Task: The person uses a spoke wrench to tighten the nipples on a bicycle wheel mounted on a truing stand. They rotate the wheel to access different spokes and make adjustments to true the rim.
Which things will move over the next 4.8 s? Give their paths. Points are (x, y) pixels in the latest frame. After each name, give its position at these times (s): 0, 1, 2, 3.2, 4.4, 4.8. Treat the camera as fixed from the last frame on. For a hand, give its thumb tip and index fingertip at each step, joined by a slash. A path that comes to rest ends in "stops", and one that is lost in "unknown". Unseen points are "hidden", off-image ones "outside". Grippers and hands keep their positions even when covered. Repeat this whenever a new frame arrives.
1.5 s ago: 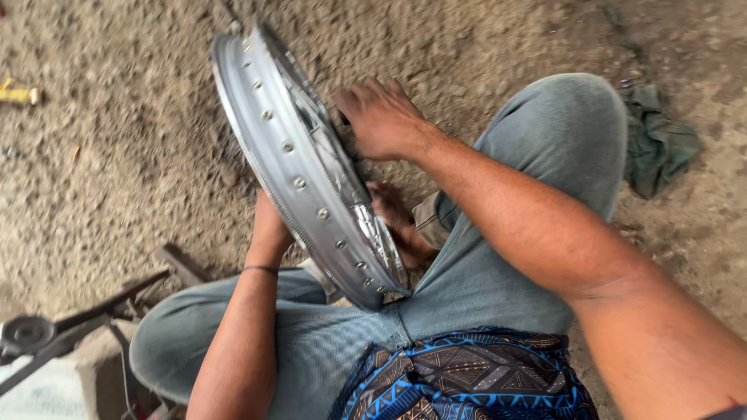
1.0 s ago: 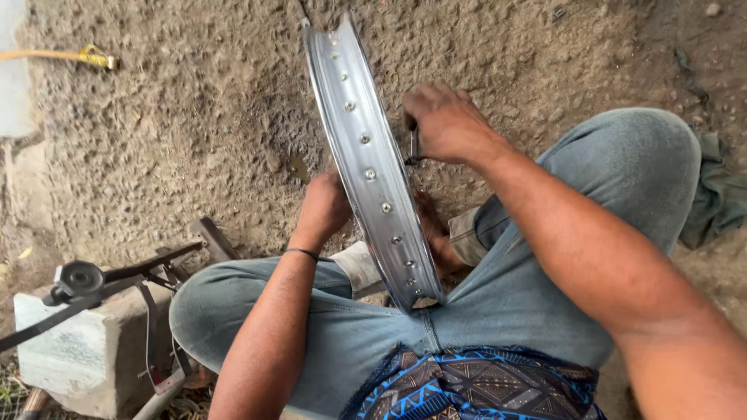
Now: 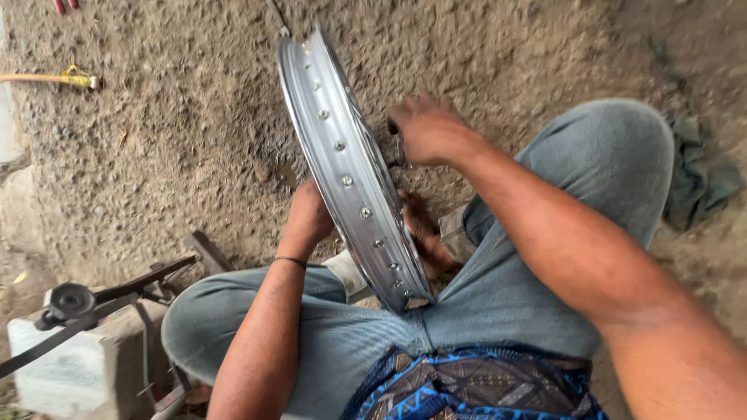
long axle bolt with nut: (393, 165) hidden (392, 168) (390, 169) (387, 166) (329, 188)
dark metal wrench: (400, 147) (386, 157) hidden hidden hidden (393, 160)
left hand: (343, 200)/(341, 189) (339, 198)/(337, 181) (342, 200)/(342, 188) (343, 201)/(339, 190) (328, 181)/(333, 182) (322, 177)/(328, 181)
right hand: (412, 152)/(385, 115) (394, 154)/(380, 133) (409, 159)/(406, 154) (415, 157)/(415, 154) (413, 158)/(414, 161) (405, 158)/(408, 157)

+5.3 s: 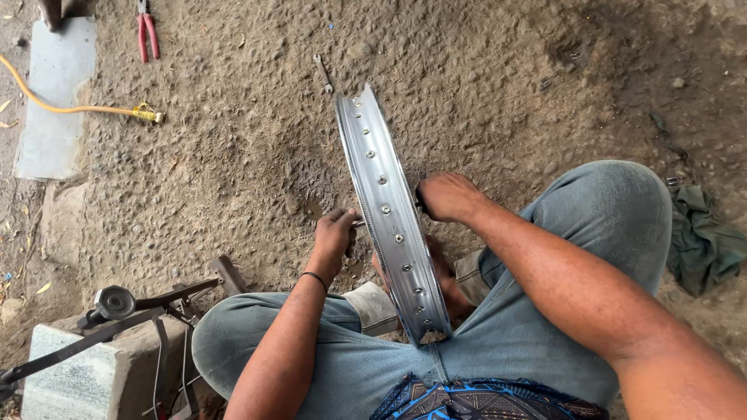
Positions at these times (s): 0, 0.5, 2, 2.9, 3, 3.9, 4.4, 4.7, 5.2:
silver spoked wheel rim: (389, 213) (389, 220) (393, 213) (391, 216) (392, 215) (392, 216) (388, 235) stops
long axle bolt with nut: (358, 223) (358, 227) (364, 225) (363, 226) (363, 225) (358, 229) (397, 165) (403, 164) (404, 169)
left hand: (352, 213)/(358, 219) (357, 215)/(360, 221) (357, 215)/(362, 220) (357, 221)/(363, 220) (359, 224)/(364, 218) (355, 234)/(354, 228) (370, 191)/(361, 181) (379, 191)/(370, 182) (377, 191)/(368, 186)
right hand: (438, 201)/(438, 205) (436, 208)/(435, 205) (441, 203)/(440, 202) (444, 201)/(444, 206) (443, 202)/(442, 205) (454, 193)/(450, 193) (437, 135)/(427, 122) (442, 154)/(432, 138) (439, 146)/(436, 164)

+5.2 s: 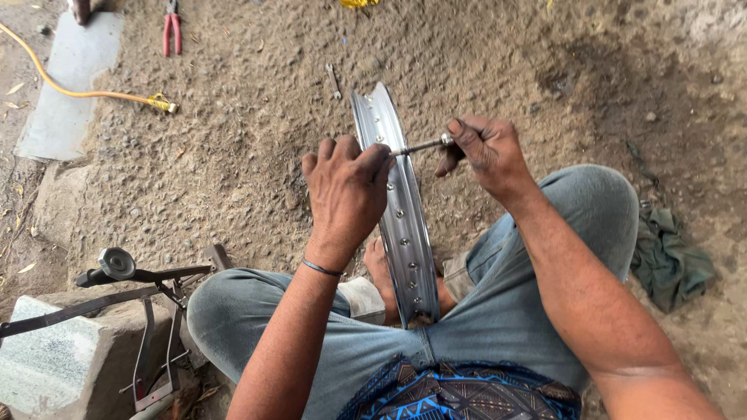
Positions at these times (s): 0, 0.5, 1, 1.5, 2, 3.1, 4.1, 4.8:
long axle bolt with nut: (418, 147) (420, 163) stops
left hand: (392, 161)/(384, 157) (392, 173)/(389, 164) (394, 179)/(392, 167) stops
right hand: (450, 130)/(445, 149) (444, 164)/(449, 160) (494, 166)/(473, 128) (495, 173)/(455, 149) (472, 161)/(455, 136) (441, 158)/(442, 147) (446, 161)/(444, 167) (440, 151)/(446, 163)

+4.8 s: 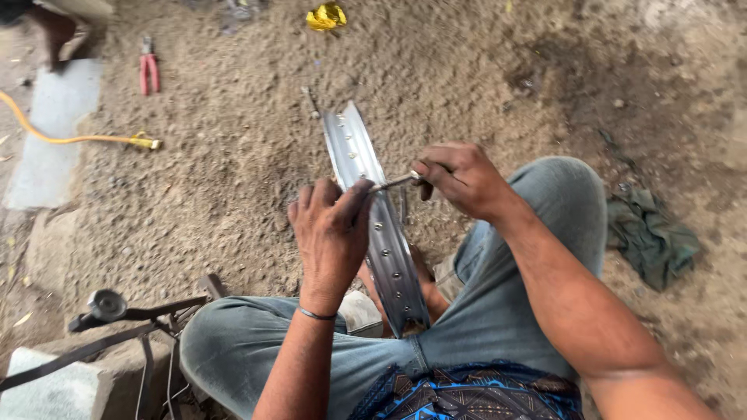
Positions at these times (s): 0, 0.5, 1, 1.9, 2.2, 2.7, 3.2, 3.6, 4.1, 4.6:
silver spoked wheel rim: (379, 224) (376, 223) (379, 226) (374, 226) (369, 231) (367, 232) (364, 232) (363, 233) (367, 240) (367, 239)
right hand: (410, 169)/(420, 180) (413, 188)/(415, 173) (418, 191)/(419, 169) (412, 179)/(413, 163) (412, 173)/(413, 178) (414, 169)/(410, 176) (420, 181)/(414, 165) (416, 175)/(409, 170) (403, 205)/(407, 171) (418, 200)/(406, 171)

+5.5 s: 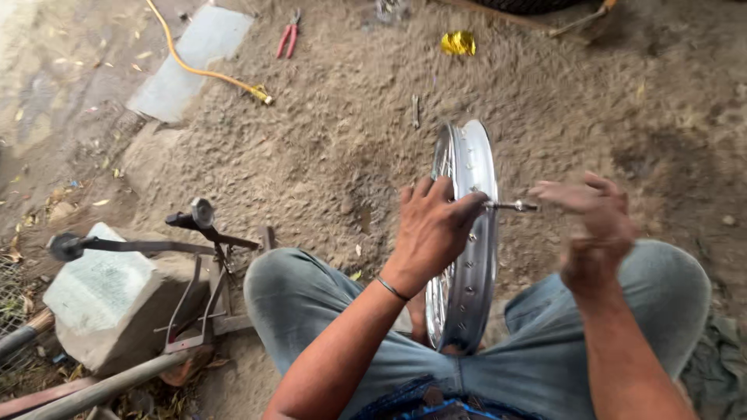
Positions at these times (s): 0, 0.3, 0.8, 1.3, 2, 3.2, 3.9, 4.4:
silver spoked wheel rim: (465, 238) (471, 231) (469, 235) (464, 236) (456, 224) (447, 209) (443, 131) (494, 129)
long axle bolt with nut: (509, 207) (512, 198) (513, 200) (518, 195) (525, 180) (567, 183) (569, 173) (554, 148)
left hand: (479, 211)/(486, 199) (482, 209)/(490, 197) (483, 209)/(487, 199) (486, 201)/(494, 193) (484, 190)/(494, 179) (487, 279)/(474, 230) (448, 171)/(440, 122) (464, 165)/(501, 133)
right hand: (548, 210)/(534, 194) (546, 216)/(528, 200) (548, 216)/(528, 194) (548, 182)/(543, 181) (562, 178)/(544, 174) (553, 185)/(573, 187) (539, 172)/(548, 161) (505, 146)/(497, 95)

